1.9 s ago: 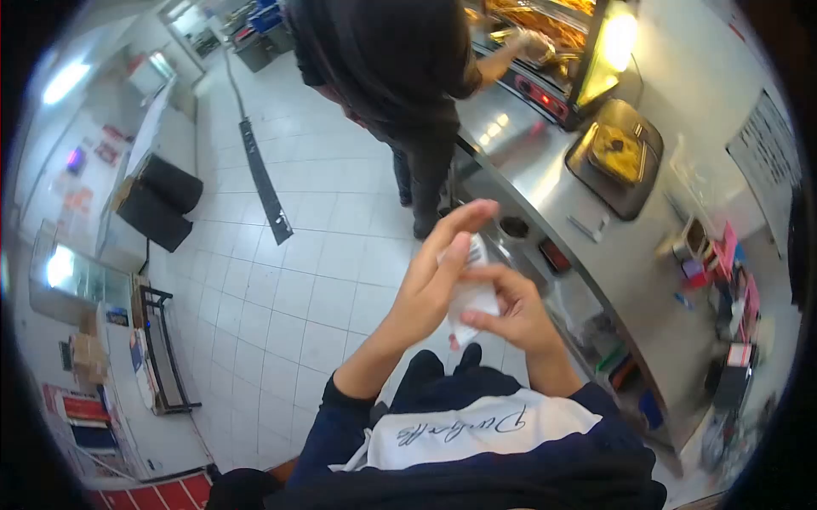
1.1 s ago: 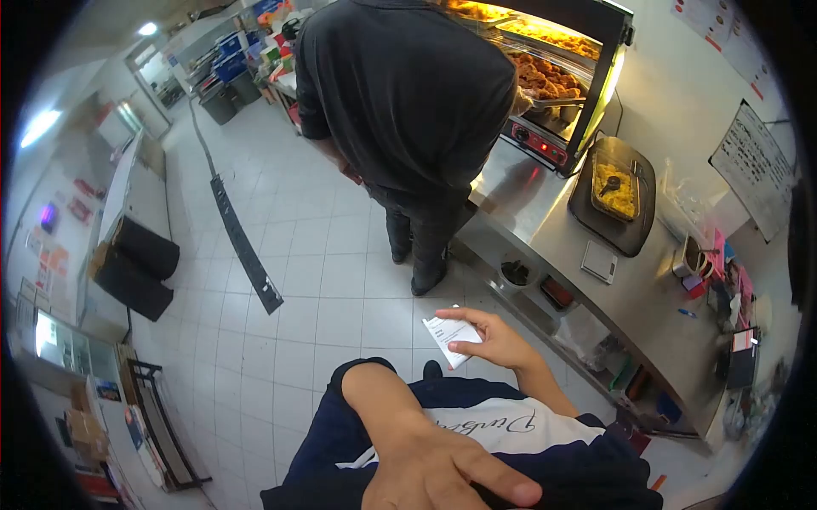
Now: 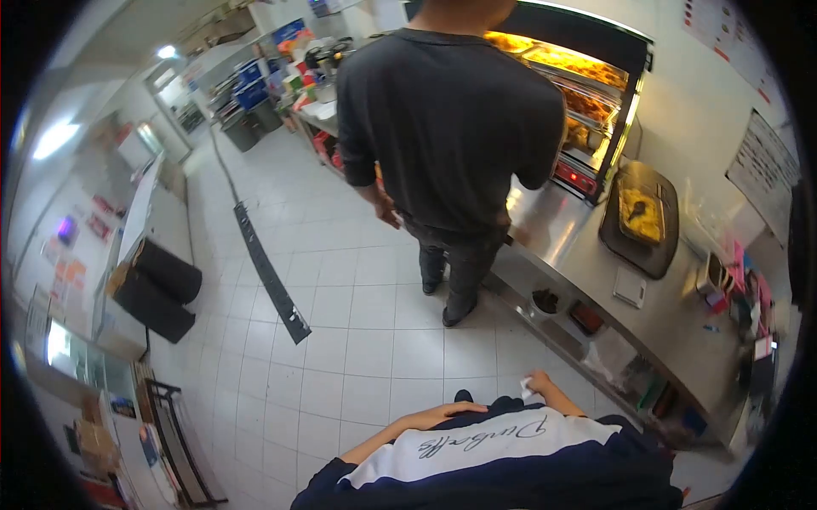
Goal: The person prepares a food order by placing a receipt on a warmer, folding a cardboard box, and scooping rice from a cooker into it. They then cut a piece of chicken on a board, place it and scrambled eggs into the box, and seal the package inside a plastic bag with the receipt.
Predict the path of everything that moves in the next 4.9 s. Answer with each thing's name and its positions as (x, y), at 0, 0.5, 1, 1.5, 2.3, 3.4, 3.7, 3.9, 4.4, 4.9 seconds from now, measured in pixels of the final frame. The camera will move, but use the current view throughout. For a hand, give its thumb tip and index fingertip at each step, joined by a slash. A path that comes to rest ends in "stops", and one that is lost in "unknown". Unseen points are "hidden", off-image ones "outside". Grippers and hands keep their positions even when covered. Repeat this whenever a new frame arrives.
white paper receipt: (527, 388) (523, 395) (520, 402) (531, 408) hidden hidden hidden hidden hidden hidden
left hand: (468, 421)/(486, 411) (446, 413)/(444, 409) (452, 412)/(455, 406) (414, 436)/(406, 428) (399, 465)/(399, 464) (404, 459)/(403, 457) (405, 459)/(405, 458) (405, 459)/(404, 457) (402, 460)/(402, 458) (400, 441)/(401, 440)
right hand: (525, 386)/(522, 381) (530, 405)/(531, 401) (518, 399)/(518, 391) (527, 400)/(530, 399) (525, 404)/(525, 402) (525, 405)/(519, 394) (526, 407)/(520, 397) (526, 408)/(521, 399) (523, 406)/(519, 399) (521, 387)/(521, 374)

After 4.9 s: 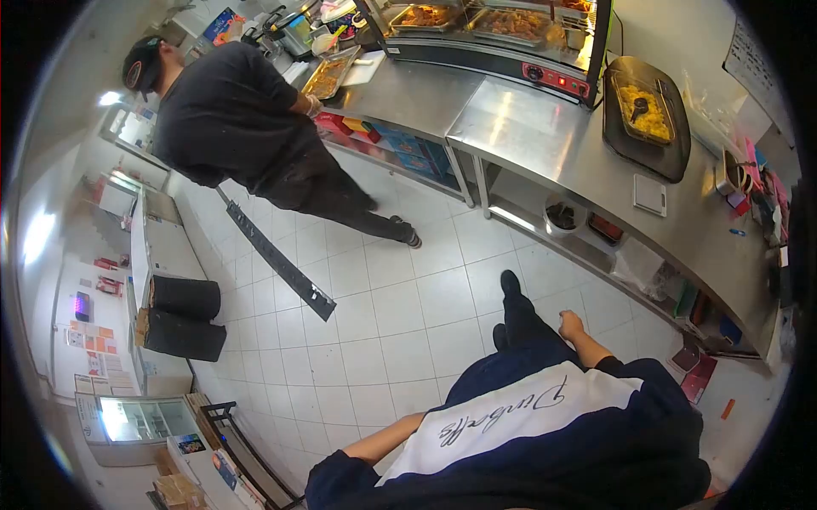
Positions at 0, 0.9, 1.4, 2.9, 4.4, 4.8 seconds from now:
white paper receipt: hidden outside outside outside (377, 1) (377, 1)
left hand: (452, 419)/(453, 415) (421, 249)/(426, 255) (355, 171)/(362, 179) (350, 107)/(357, 115) (327, 74)/(330, 79) (392, 36)/(389, 31)
right hand: (564, 330)/(561, 315) outside outside outside outside outside

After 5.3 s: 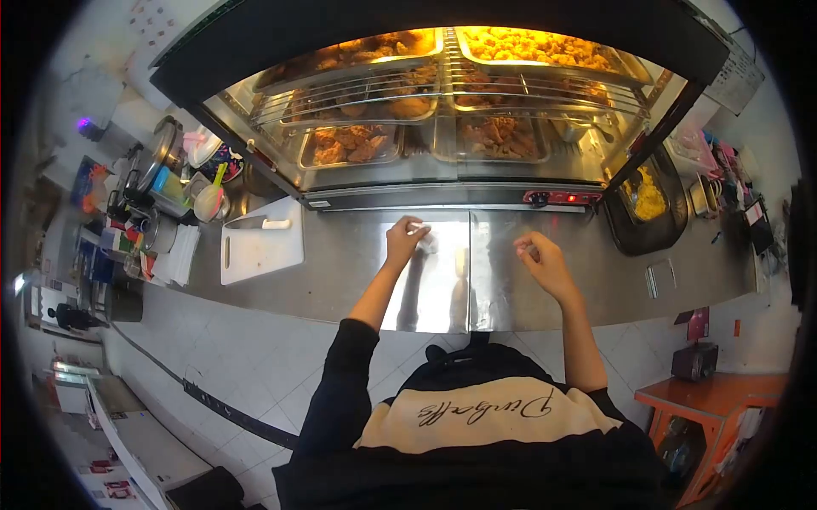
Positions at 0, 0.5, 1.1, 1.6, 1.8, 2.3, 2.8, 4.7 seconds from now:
white paper receipt: (419, 231) (453, 222) outside outside outside outside (65, 267) hidden
left hand: (427, 230)/(417, 223) (461, 183)/(427, 162) outside outside outside outside (251, 404)/(254, 371) (115, 313)/(117, 314)
right hand: (520, 253)/(520, 245) (466, 173)/(468, 156) outside outside outside outside outside (114, 278)/(115, 278)

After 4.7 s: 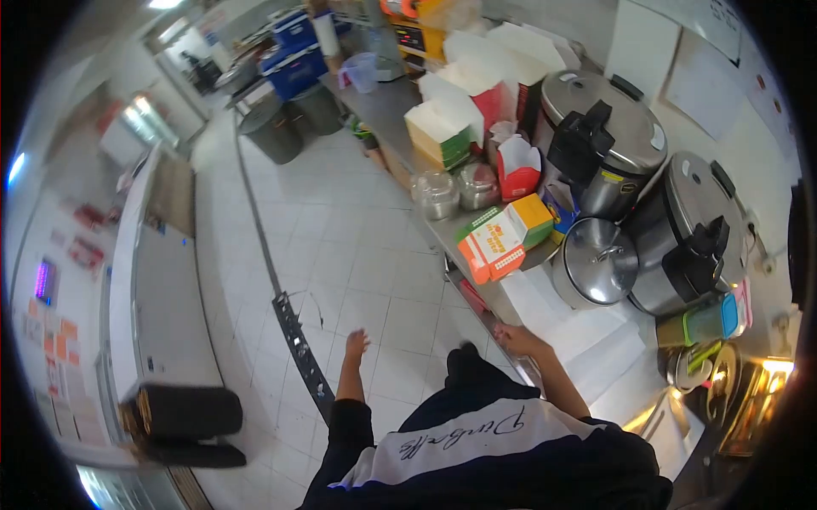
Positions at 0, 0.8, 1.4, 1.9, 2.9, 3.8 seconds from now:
white cardboard takeaway box: (543, 45) (543, 45) (543, 45) (537, 45) (543, 36) (534, 134)
left hand: (362, 332)/(363, 331) (395, 13)/(400, 17) outside outside outside (439, 6)/(451, 8)
right hand: (501, 336)/(499, 334) outside outside outside outside (425, 8)/(451, 8)

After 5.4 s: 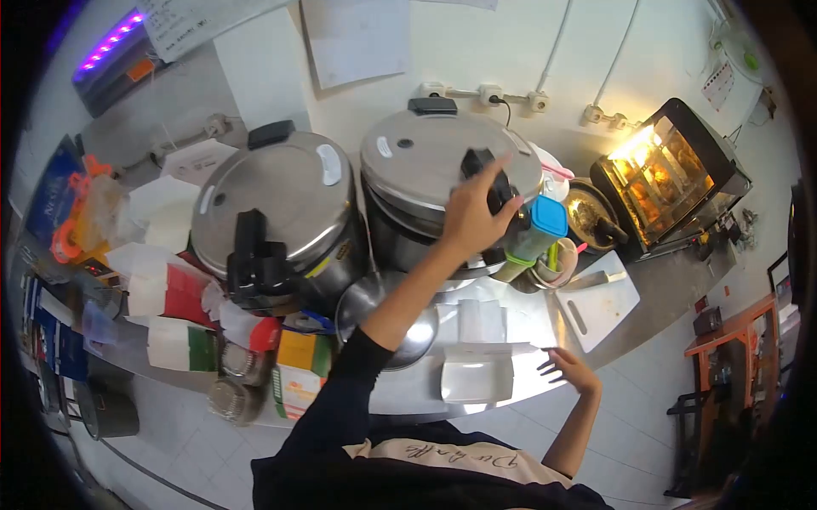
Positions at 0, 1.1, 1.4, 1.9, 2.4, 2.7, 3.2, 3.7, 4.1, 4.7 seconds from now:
white cardboard takeaway box: (479, 374) (479, 374) (479, 374) (488, 363) (475, 356) (473, 349) (477, 355) (462, 361) (564, 375) (623, 373)
steel rice cooker lid with black handle: (444, 156) (460, 100) (451, 161) (459, 173) stops
paper-wrapped rice portion: hidden (511, 188) (558, 271) (637, 441) (565, 387) (489, 371) (487, 372) (486, 373) (562, 376) (639, 370)
left hand: (525, 201)/(504, 151) (545, 76)/(498, 44) (539, 205)/(526, 163) (516, 341)/(510, 318) (487, 349)/(485, 335) (480, 343)/(476, 337) (491, 367)/(489, 336) (471, 357)/(469, 347) (597, 356)/(590, 358) (639, 357)/(633, 354)
right hand: (553, 351)/(546, 350) (534, 207)/(514, 179) (575, 287)/(553, 256) (621, 496)/(669, 449) (563, 412)/(563, 377) (473, 375)/(476, 356) (503, 373)/(513, 366) (534, 381)/(532, 380) (634, 390)/(631, 389) (669, 372)/(659, 377)

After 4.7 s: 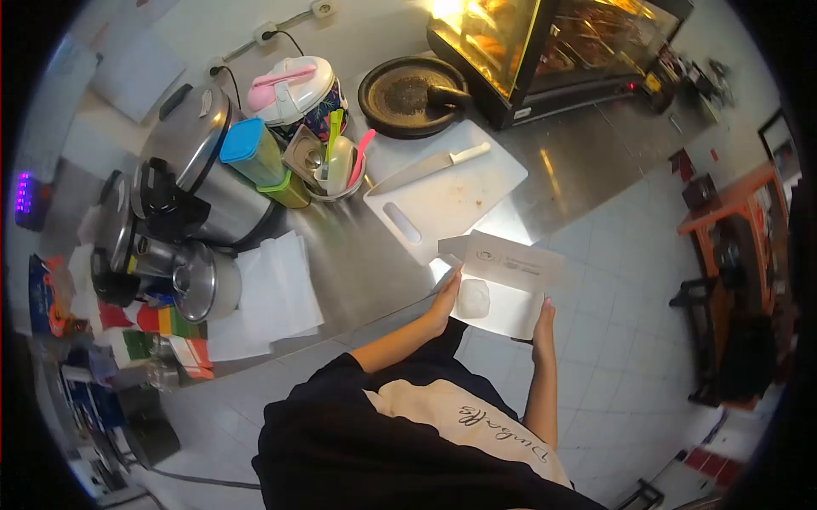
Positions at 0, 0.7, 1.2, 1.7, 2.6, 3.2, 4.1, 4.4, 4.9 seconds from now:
white cardboard takeaway box: (500, 291) (590, 201) (598, 157) stops
paper-wrapped rice portion: (474, 298) (581, 202) hidden hidden hidden hidden hidden hidden hidden
blue plastic packet: hidden hidden hidden hidden (154, 324) (153, 303) (146, 314) (133, 319) (120, 322)
left hand: (461, 277)/(465, 270) (584, 238)/(577, 238) (551, 302)/(545, 306) (439, 477)/(433, 460) (202, 435)/(203, 432) (134, 370)/(139, 368) (138, 348)/(138, 345) (137, 340)/(127, 328) (128, 338)/(116, 329)
right hand: (549, 300)/(539, 306) (632, 192)/(618, 196) (574, 160)/(579, 151) (344, 411)/(334, 415) (138, 331)/(137, 330) (153, 314)/(154, 311) (145, 316)/(146, 312) (133, 320)/(135, 318) (129, 328)/(129, 325)

